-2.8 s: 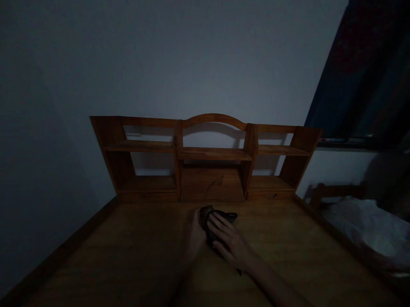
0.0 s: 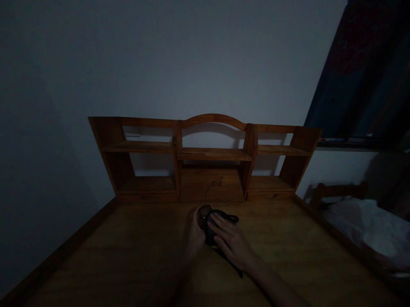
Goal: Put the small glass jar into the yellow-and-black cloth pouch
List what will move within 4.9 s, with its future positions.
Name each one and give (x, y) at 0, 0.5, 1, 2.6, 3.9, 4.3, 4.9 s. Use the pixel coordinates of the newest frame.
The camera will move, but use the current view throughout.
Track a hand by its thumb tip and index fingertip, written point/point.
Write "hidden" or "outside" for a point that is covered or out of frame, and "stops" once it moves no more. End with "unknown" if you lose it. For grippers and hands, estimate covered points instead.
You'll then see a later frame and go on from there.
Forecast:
yellow-and-black cloth pouch: (218, 230) (221, 233) (221, 233) (224, 240) (223, 237) (222, 233) (223, 238)
right hand: (216, 240)/(209, 224) (221, 232)/(214, 216) (220, 236)/(213, 220) (227, 229)/(220, 214) (221, 236)/(217, 215) (219, 238)/(213, 219) (223, 232)/(216, 215)

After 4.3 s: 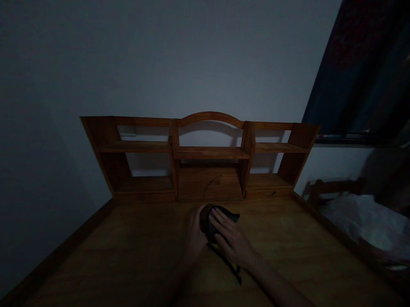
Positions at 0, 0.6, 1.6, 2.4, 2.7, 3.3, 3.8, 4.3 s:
left hand: (207, 221)/(207, 206) (211, 228)/(211, 209) (208, 228)/(211, 208) (209, 229)/(212, 207) (205, 221)/(203, 203) (211, 229)/(213, 207) (205, 218)/(199, 202) (211, 223)/(204, 204)
right hand: (217, 237)/(211, 217) (221, 230)/(214, 214) (221, 229)/(216, 212) (223, 228)/(217, 211) (221, 231)/(214, 215) (222, 229)/(218, 209) (220, 233)/(216, 213) (221, 232)/(216, 212)

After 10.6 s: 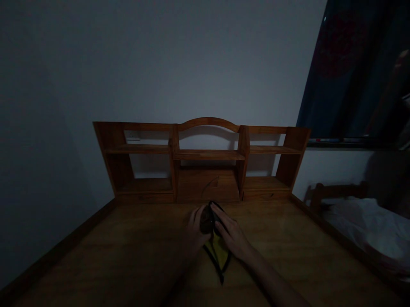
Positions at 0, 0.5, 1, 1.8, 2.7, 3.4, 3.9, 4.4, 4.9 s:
right hand: (217, 224)/(213, 207) (214, 230)/(209, 212) (215, 228)/(214, 206) (211, 235)/(208, 213) (213, 232)/(211, 209) (212, 231)/(212, 208) (212, 231)/(209, 211) (215, 231)/(205, 218) (211, 232)/(206, 212)

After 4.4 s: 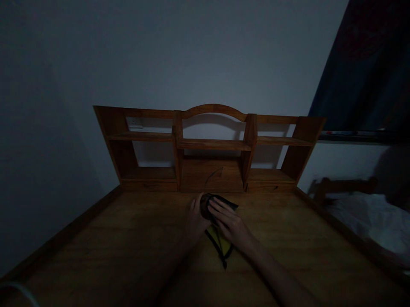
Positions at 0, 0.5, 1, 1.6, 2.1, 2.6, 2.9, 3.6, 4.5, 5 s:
right hand: (218, 220)/(209, 207) (214, 221)/(210, 202) (223, 212)/(217, 204) (218, 215)/(217, 197) (221, 210)/(218, 197) (218, 217)/(218, 198) (219, 218)/(219, 198) (216, 219)/(219, 199) (213, 223)/(218, 199) (215, 222)/(216, 202)

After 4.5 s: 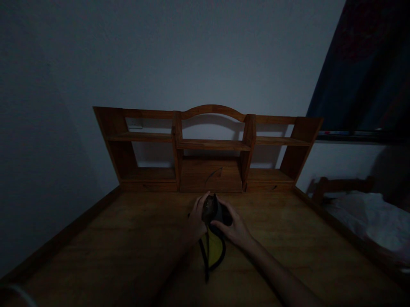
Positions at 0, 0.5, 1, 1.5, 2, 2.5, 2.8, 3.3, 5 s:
right hand: (213, 223)/(217, 198) (214, 221)/(216, 201) (212, 224)/(216, 199) (213, 224)/(217, 199) (213, 223)/(217, 200) (214, 221)/(217, 202) (216, 219)/(215, 203) (216, 221)/(214, 203) (217, 222)/(210, 206)

